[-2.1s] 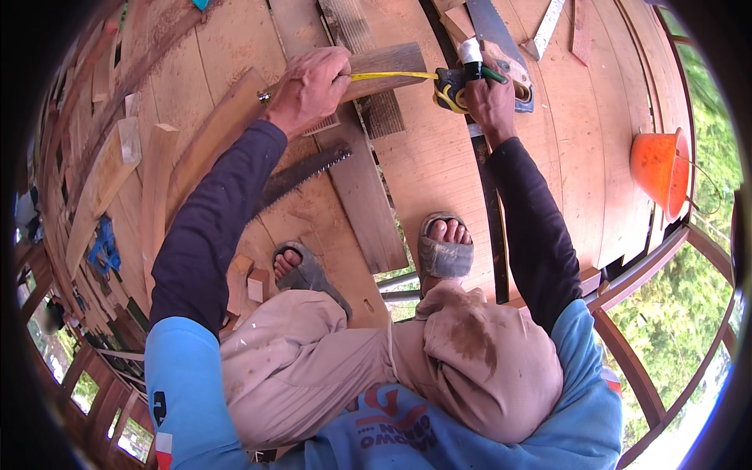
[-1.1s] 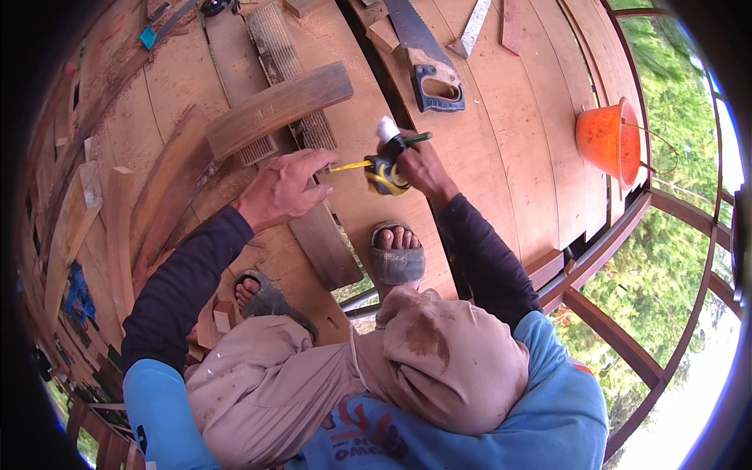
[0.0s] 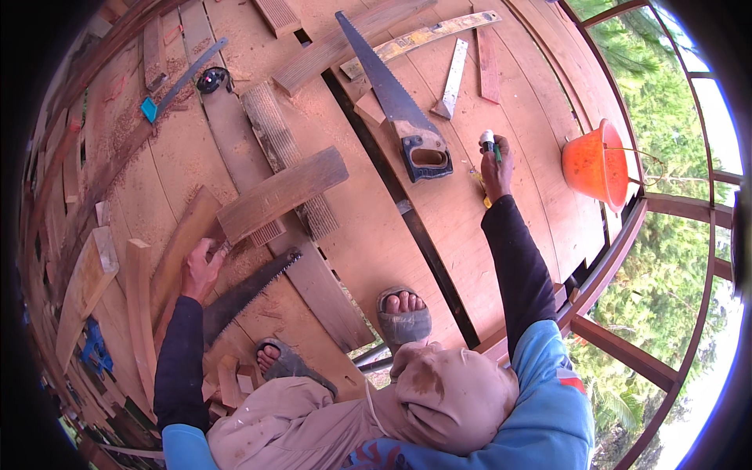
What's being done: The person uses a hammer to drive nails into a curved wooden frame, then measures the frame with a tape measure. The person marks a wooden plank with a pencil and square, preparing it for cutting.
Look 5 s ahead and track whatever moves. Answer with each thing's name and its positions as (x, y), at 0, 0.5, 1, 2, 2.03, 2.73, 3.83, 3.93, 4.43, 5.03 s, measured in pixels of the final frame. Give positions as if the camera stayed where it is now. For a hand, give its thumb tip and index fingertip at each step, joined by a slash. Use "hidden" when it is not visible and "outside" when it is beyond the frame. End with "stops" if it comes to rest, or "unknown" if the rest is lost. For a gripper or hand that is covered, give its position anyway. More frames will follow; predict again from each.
green pencil: (497, 153) (334, 139) (250, 132) (252, 132) (251, 130) (338, 199) (327, 236) (325, 237) (315, 235) (310, 234)
try square with teal handle: (181, 79) (181, 79) (181, 79) (152, 143) (148, 143) (196, 177) (269, 173) (271, 169) (274, 166) (276, 166)
left hand: (221, 253)/(216, 246) (213, 203)/(209, 200) (184, 135)/(180, 133) (175, 154)/(159, 146) (174, 158)/(155, 148) (256, 224)/(221, 176) (298, 234)/(295, 202) (293, 234)/(295, 204) (286, 228)/(293, 190) (283, 230)/(290, 187)
right hand: (490, 149)/(489, 140) (326, 140)/(313, 116) (248, 127)/(239, 115) (249, 125)/(242, 113) (248, 126)/(240, 113) (311, 202)/(299, 197) (313, 239)/(301, 228) (310, 239)/(300, 233) (301, 239)/(295, 238) (297, 242)/(289, 244)

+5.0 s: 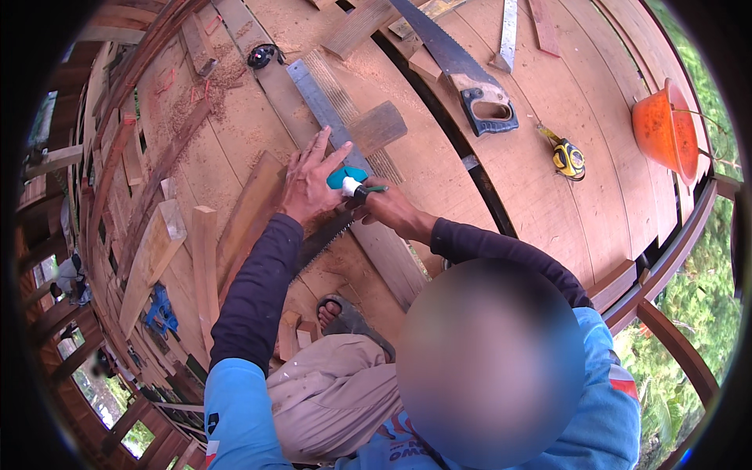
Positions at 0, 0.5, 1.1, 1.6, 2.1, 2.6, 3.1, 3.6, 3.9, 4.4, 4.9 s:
green pencil: (371, 189) (373, 188) (383, 172) (382, 171) (385, 171) (410, 176) (383, 113) (368, 113) (368, 124) (406, 161) (412, 169)
try square with teal handle: (329, 122) (329, 124) (330, 125) (330, 125) (326, 120) (327, 121) (324, 115) (323, 116) (321, 117) (327, 122) (351, 124)
short brown wooden plank: (356, 136) (356, 136) (356, 136) (356, 136) (356, 136) (356, 136) (356, 136) (356, 136) (356, 136) (356, 136) (336, 149)
left hand: (345, 186)/(349, 144) (344, 187)/(346, 144) (351, 188)/(349, 133) (349, 188)/(345, 133) (352, 186)/(335, 130) (354, 188)/(334, 132) (352, 186)/(335, 130) (353, 185)/(334, 130) (352, 185)/(334, 131) (352, 185)/(335, 131) (329, 163)/(307, 140)
right hand: (358, 197)/(351, 199) (360, 192)/(349, 195) (360, 175)/(349, 178) (360, 177)/(350, 176) (361, 175)/(352, 177) (390, 168)/(379, 172) (367, 126)/(360, 117) (360, 123)/(352, 112) (361, 136)/(356, 130) (390, 169)/(378, 159) (381, 168)/(379, 171)

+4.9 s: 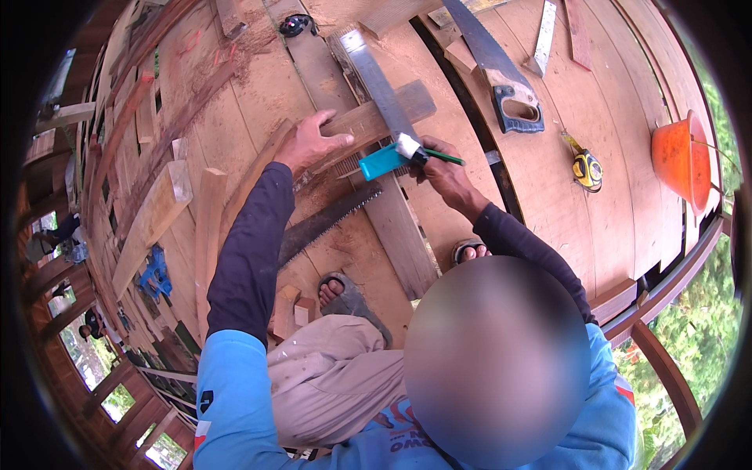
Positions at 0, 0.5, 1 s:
green pencil: (438, 155) (471, 160) (463, 171)
try square with teal handle: (384, 101) (420, 91) (400, 98)
short brown wooden plank: (363, 125) (375, 124) (383, 131)
left hand: (355, 137)/(334, 112) (366, 152)/(346, 116) (375, 149)/(359, 117)
right hand: (408, 149)/(405, 152) (438, 151)/(435, 154) (430, 164)/(427, 165)

